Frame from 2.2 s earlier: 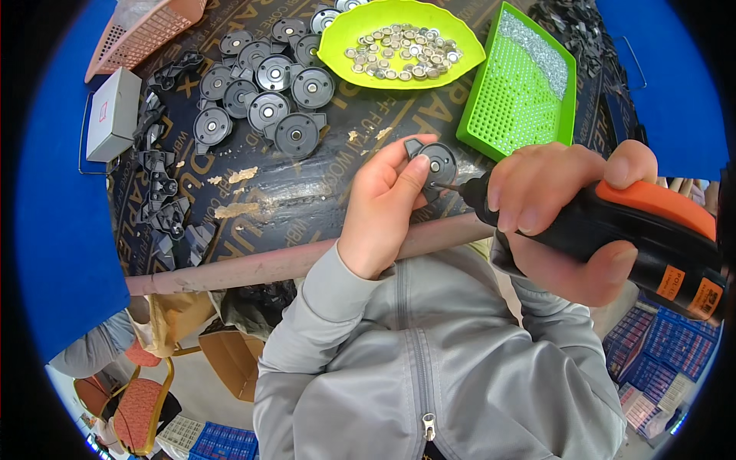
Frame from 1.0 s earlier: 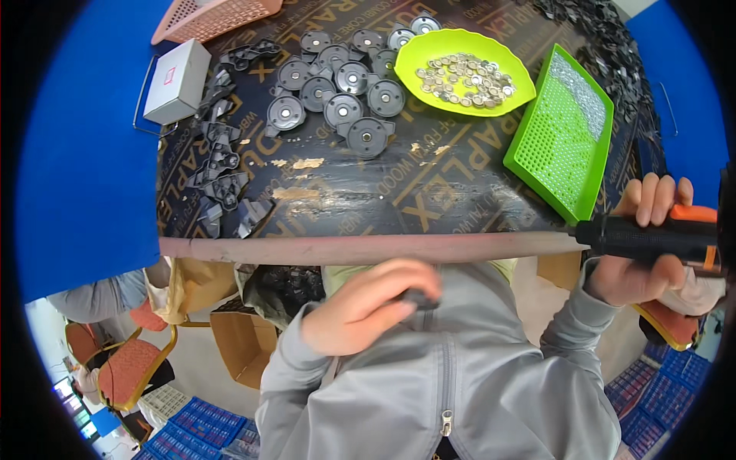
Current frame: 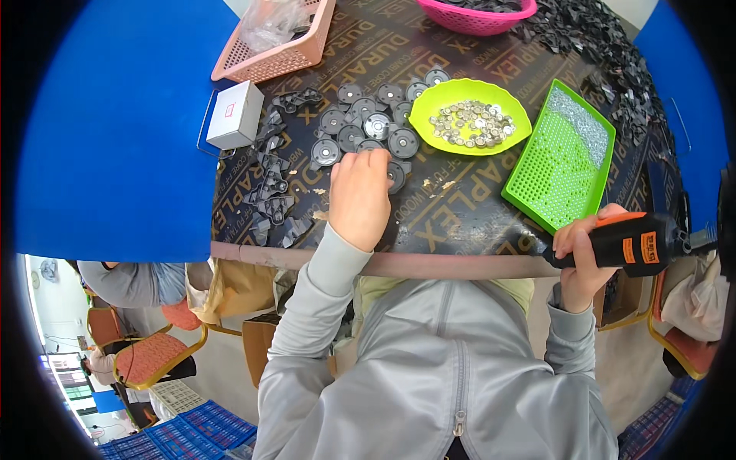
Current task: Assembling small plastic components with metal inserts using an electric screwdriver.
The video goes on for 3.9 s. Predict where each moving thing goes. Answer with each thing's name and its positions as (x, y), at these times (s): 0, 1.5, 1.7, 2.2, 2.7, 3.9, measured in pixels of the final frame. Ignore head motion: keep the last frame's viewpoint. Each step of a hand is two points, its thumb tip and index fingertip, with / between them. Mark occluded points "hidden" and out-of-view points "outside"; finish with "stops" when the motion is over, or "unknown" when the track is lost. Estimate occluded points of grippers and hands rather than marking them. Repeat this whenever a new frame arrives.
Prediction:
black and orange electric screwdriver: (613, 245) (631, 190) (634, 189) (596, 231) (569, 209) (620, 252)
round dark gray plastic component: (391, 176) (476, 218) (474, 219) (481, 221) (484, 221) (508, 367)
left hand: (384, 181)/(385, 157) (482, 217)/(486, 204) (481, 217)/(484, 206) (489, 220)/(493, 207) (491, 220)/(494, 209) (485, 459)/(550, 361)
right hand: (581, 228)/(603, 208) (619, 175)/(617, 154) (629, 177)/(625, 151) (622, 243)/(595, 165) (567, 212)/(556, 154) (642, 256)/(628, 208)

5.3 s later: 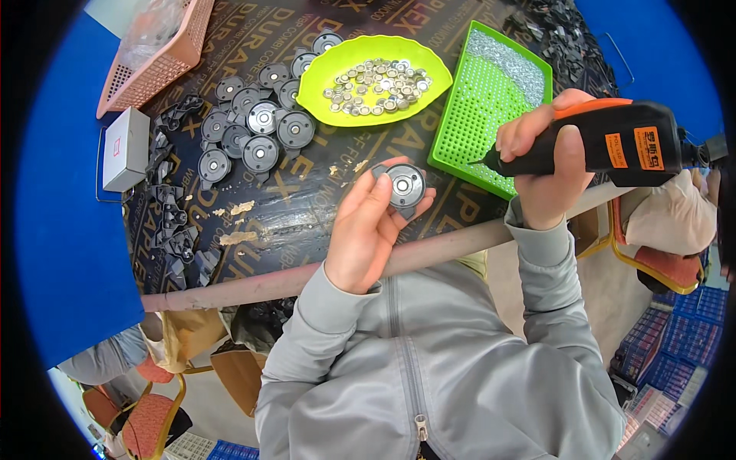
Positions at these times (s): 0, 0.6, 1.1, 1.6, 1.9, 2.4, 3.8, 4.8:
black and orange electric screwdriver: (587, 141) (601, 149) (579, 192) (564, 181) (550, 181) (549, 165) (589, 146) (613, 189)
round dark gray plastic component: (403, 185) (401, 183) (403, 182) (407, 184) (405, 186) (407, 186) (392, 173) (401, 173)
left hand: (381, 175)/(404, 162) (378, 175)/(400, 159) (387, 177)/(404, 159) (391, 177)/(409, 161) (390, 178)/(408, 164) (394, 179)/(408, 163) (371, 168)/(392, 153) (375, 168)/(397, 151)
right hand: (572, 132)/(556, 93) (587, 134)/(569, 95) (618, 207)/(567, 97) (558, 176)/(535, 86) (522, 180)/(507, 92) (529, 159)/(504, 91) (587, 133)/(571, 99) (669, 189)/(633, 102)

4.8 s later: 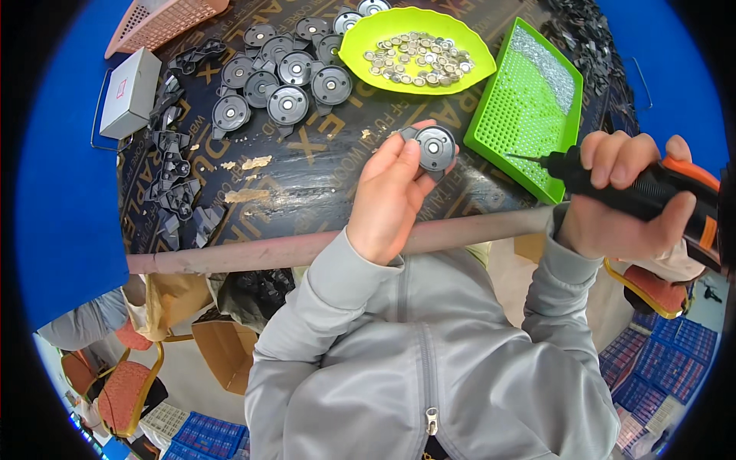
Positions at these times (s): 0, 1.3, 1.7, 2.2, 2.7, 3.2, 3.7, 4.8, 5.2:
black and orange electric screwdriver: (641, 193) (584, 194) (609, 203) (621, 213) (615, 214) (625, 212) (622, 103) (621, 110) (626, 165)
round dark gray plastic component: (434, 148) (431, 150) (432, 154) (288, 295) hidden hidden hidden hidden hidden
round dark gray plastic component: (231, 112) (231, 112) (231, 112) (231, 112) (231, 112) (305, 151) (422, 176) (420, 187) (425, 178)
left hand: (409, 139)/(430, 127) (418, 144)/(432, 127) (417, 151)/(433, 134) (290, 298)/(294, 287) (217, 123)/(201, 110) (298, 164)/(303, 128) (420, 174)/(426, 149) (424, 184)/(432, 162) (427, 176)/(434, 158)
right hand: (686, 201)/(665, 122) (588, 188)/(561, 117) (639, 231)/(613, 134) (586, 213)/(612, 161) (585, 198)/(607, 167) (627, 235)/(607, 171) (613, 83)/(606, 59) (609, 89)/(607, 70) (684, 174)/(648, 87)

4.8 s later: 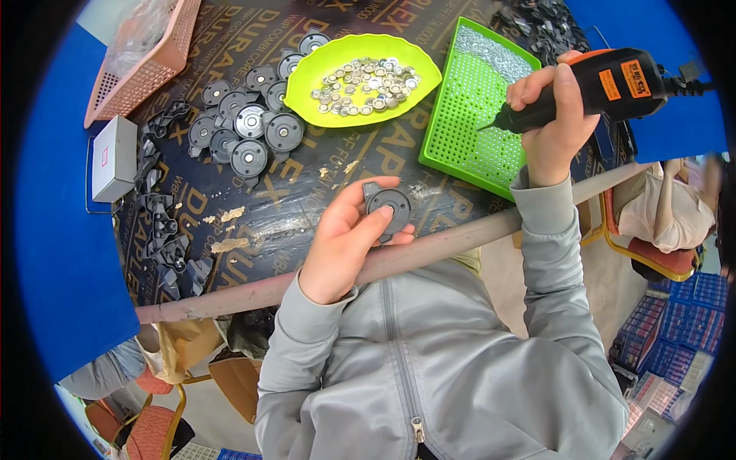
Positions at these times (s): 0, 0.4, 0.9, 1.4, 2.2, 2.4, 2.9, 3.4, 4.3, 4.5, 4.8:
black and orange electric screwdriver: (581, 91) (576, 160) (457, 197) (473, 187) (603, 138) (595, 137) (589, 134) (586, 132) (523, 169) (511, 164) (486, 167)
round dark gray plastic component: (388, 210) (390, 202) (395, 204) (395, 203) (378, 192) (373, 191) (376, 194) stops
left hand: (388, 209)/(395, 184) (390, 201)/(396, 181) (395, 202)/(399, 185) (392, 201)/(398, 189) (373, 189)/(381, 168) (348, 179)/(375, 164) (347, 180)/(377, 166) (348, 179)/(378, 165) (354, 177)/(380, 164) stops
right hand: (562, 72)/(558, 51) (652, 154)/(588, 61) (486, 196)/(423, 49) (447, 184)/(427, 95) (618, 120)/(596, 79) (591, 122)/(576, 87) (577, 118)/(568, 85) (574, 118)/(566, 86) (552, 152)/(505, 55) (518, 153)/(490, 64) (467, 157)/(438, 84)

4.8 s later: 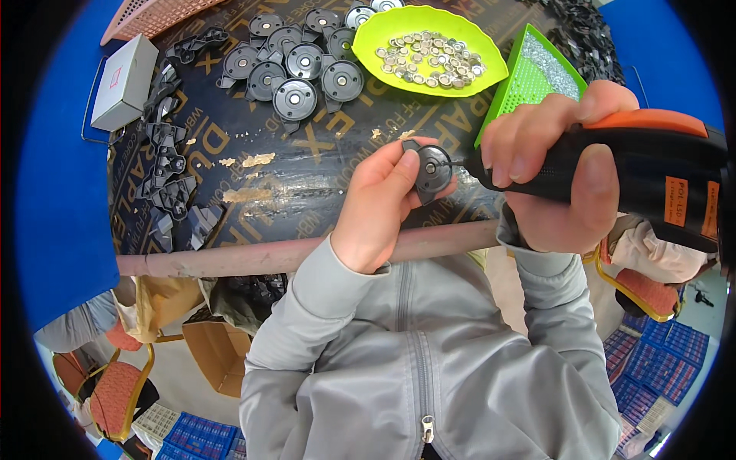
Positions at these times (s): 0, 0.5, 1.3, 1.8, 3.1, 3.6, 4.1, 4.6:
black and orange electric screwdriver: (607, 169) (628, 177) (635, 167) (647, 185) (607, 227) (597, 223) (590, 233) (593, 223)
left hand: (413, 150)/(438, 145) (409, 146)/(433, 140) (400, 142)/(426, 135) (401, 143)/(427, 135) (417, 150)/(438, 141) stops
right hand: (597, 155)/(578, 85) (659, 184)/(641, 104) (625, 146)/(625, 124) (663, 175)/(658, 129) (631, 254)/(618, 142) (628, 241)/(606, 123) (601, 251)/(589, 139) (587, 219)/(582, 132)

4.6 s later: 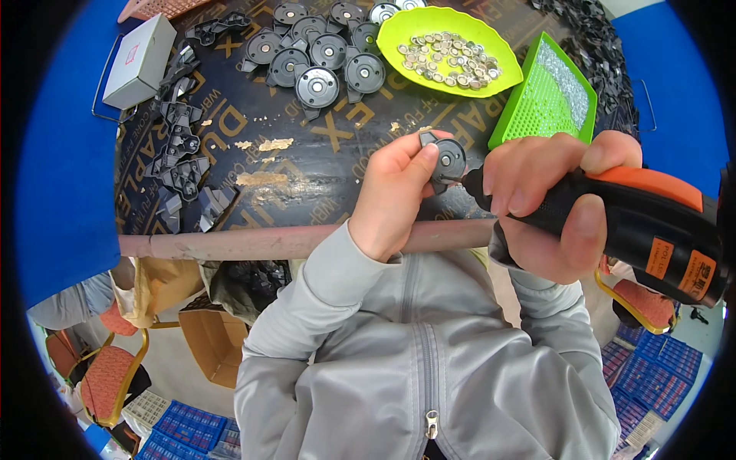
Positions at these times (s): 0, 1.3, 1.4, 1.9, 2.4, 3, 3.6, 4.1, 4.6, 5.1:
black and orange electric screwdriver: (600, 216) (622, 227) (621, 229) (658, 232) (638, 83) (626, 76) (620, 76) (619, 73) (620, 74) (640, 123)
round dark gray plastic component: (263, 48) (260, 56) (255, 55) (445, 159) (442, 168) (443, 164) (442, 166) (441, 168) (442, 166) (445, 163)
left hand: (432, 145)/(450, 136) (252, 56)/(242, 49) (250, 56)/(243, 46) (442, 157)/(443, 130) (444, 165)/(448, 146) (446, 161)/(448, 142) unknown
right hand: (595, 212)/(592, 134) (594, 211)/(611, 190) (593, 212)/(611, 192) (649, 218)/(660, 184) (605, 58)/(619, 48) (595, 55)/(606, 50) (589, 54)/(600, 49) (587, 51)/(598, 45) (588, 53)/(597, 46) (663, 107)/(655, 44)

